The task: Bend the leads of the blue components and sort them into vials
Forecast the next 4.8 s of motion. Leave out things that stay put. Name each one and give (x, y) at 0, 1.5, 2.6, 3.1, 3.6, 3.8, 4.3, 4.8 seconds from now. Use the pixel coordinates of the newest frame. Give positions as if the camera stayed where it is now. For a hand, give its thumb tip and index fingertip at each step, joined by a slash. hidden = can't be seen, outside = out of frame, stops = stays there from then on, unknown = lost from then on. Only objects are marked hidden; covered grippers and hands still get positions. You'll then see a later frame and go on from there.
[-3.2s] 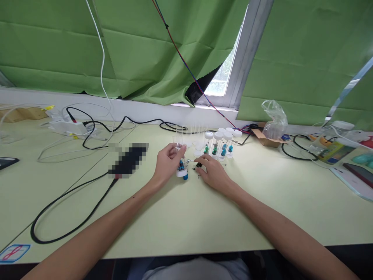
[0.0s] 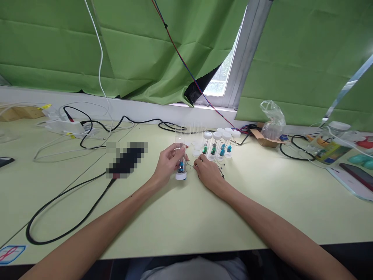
clear vial with blue components: (181, 163) (181, 164) hidden hidden (179, 162) (178, 161) (177, 154) (189, 159)
left hand: (186, 147)/(188, 149) (192, 153)/(188, 151) (181, 155)/(187, 148) (183, 157)/(189, 150) (189, 161)/(192, 152) (189, 159)/(190, 150) (180, 142)/(178, 144) (194, 154)/(191, 153)
right hand: (196, 165)/(196, 167) (199, 159)/(198, 161) (198, 161)/(197, 164) (200, 160)/(199, 161) (202, 158)/(198, 156) (203, 157)/(199, 154) (201, 158)/(198, 157) (190, 171)/(192, 151)

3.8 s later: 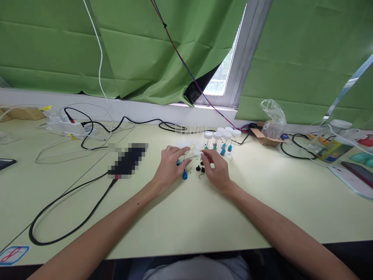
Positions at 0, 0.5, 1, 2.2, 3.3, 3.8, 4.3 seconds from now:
clear vial with blue components: (179, 161) (178, 154) (189, 159) (195, 163) (195, 163) (198, 159) (196, 157)
white vial cap: hidden hidden hidden hidden (195, 135) (193, 143) (189, 145)
left hand: (190, 159)/(191, 150) (181, 142)/(179, 143) (195, 154)/(191, 153) (179, 151)/(178, 149) (196, 130)/(197, 133) (194, 139)/(188, 144) unknown
right hand: (204, 157)/(200, 154) (202, 158)/(199, 157) (190, 171)/(193, 150) (193, 174)/(194, 161) (192, 172)/(194, 161) (196, 167)/(196, 156) (196, 166)/(195, 152)

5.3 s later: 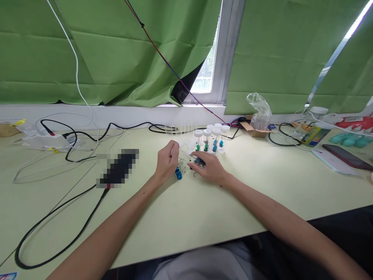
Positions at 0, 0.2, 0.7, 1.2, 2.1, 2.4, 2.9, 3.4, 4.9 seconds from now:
clear vial with blue components: (189, 158) (189, 158) (188, 158) (188, 159) (187, 163) (187, 163) (187, 164) (186, 165) (185, 162)
left hand: (177, 145)/(179, 153) (179, 146)/(181, 152) (174, 145)/(177, 155) (172, 146)/(177, 155) (172, 148)/(178, 158) (171, 149)/(178, 159) (172, 152)/(177, 161) (170, 153)/(176, 162) (172, 150)/(174, 160)
right hand: (189, 164)/(190, 156) (189, 165)/(190, 157) (189, 165)/(190, 158) (188, 165)/(190, 159) (188, 172)/(190, 165) (188, 171)/(190, 165) (188, 173)/(190, 169) (186, 175)/(190, 172) (189, 168)/(191, 167)

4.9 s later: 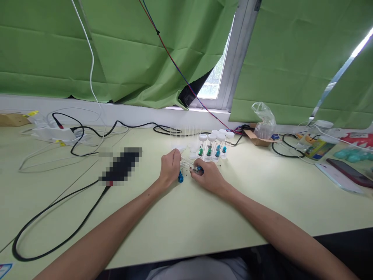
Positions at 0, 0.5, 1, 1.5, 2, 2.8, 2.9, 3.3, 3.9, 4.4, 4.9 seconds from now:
clear vial with blue components: (189, 164) (190, 163) (192, 158) (192, 157) (181, 148) (188, 137) (190, 135) (193, 134) (199, 138) (198, 142) (198, 143)
white vial cap: hidden hidden (181, 148) (184, 147) (173, 132) (188, 121) (190, 119) (192, 119) (200, 124) (199, 128) (200, 129)
left hand: (177, 151)/(178, 162) (177, 151)/(177, 162) (179, 144)/(186, 150) (197, 156)/(189, 147) (185, 141)/(179, 138) (193, 132)/(188, 119) (195, 130)/(189, 118) (197, 129)/(193, 114) (201, 135)/(201, 122) (200, 140)/(200, 125) (201, 141)/(201, 126)
right hand: (192, 171)/(194, 170) (192, 172)/(194, 171) (190, 165)/(194, 164) (192, 164)/(194, 166) (195, 160)/(196, 161) (195, 163)/(196, 170) (194, 164)/(195, 170) (194, 165)/(195, 171) (194, 165)/(194, 171) (193, 166)/(194, 173) (193, 167)/(194, 174)

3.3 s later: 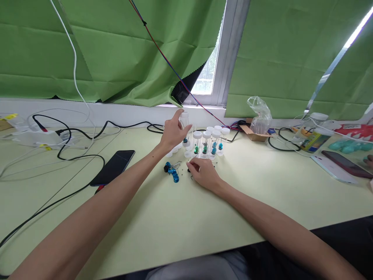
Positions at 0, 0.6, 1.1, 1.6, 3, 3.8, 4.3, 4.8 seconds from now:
clear vial with blue components: (185, 132) (192, 136) (192, 140) stops
white vial cap: (184, 116) (193, 122) (193, 126) (193, 127) stops
empty clear vial with white base: hidden hidden hidden hidden hidden (182, 138) (178, 139) (179, 163)
left hand: (190, 126)/(185, 111) (195, 133)/(194, 119) (194, 138)/(194, 123) (195, 139)/(195, 123) (181, 135)/(181, 125) (185, 133)/(184, 133) (182, 130)/(183, 132) (174, 157)/(176, 159)
right hand: (189, 164)/(190, 171) (188, 164)/(189, 170) (188, 165)/(189, 172) (187, 167)/(189, 174) (187, 167)/(189, 174) (186, 168)/(188, 176) (192, 158)/(191, 162) (183, 172)/(182, 161)

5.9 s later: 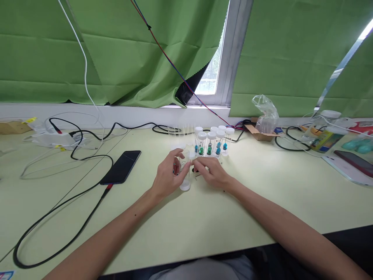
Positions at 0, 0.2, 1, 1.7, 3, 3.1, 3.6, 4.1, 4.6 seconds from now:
empty clear vial with white base: (185, 173) (185, 172) (186, 172) (185, 171) (187, 169) (188, 169) (192, 163) (195, 155) (193, 153)
left hand: (189, 164)/(184, 152) (187, 162)/(179, 149) (189, 166)/(183, 152) (188, 164)/(182, 151) (185, 159)/(180, 152) (183, 158)/(181, 152) (184, 164)/(179, 170) (184, 177)/(180, 180) (184, 178)/(180, 180)
right hand: (196, 163)/(193, 170) (204, 153)/(202, 164) (215, 176)/(227, 174) (221, 186)/(230, 178) (188, 176)/(187, 157) (187, 178)/(185, 157) (191, 171)/(191, 151) (192, 163)/(194, 147) (191, 161)/(191, 151)

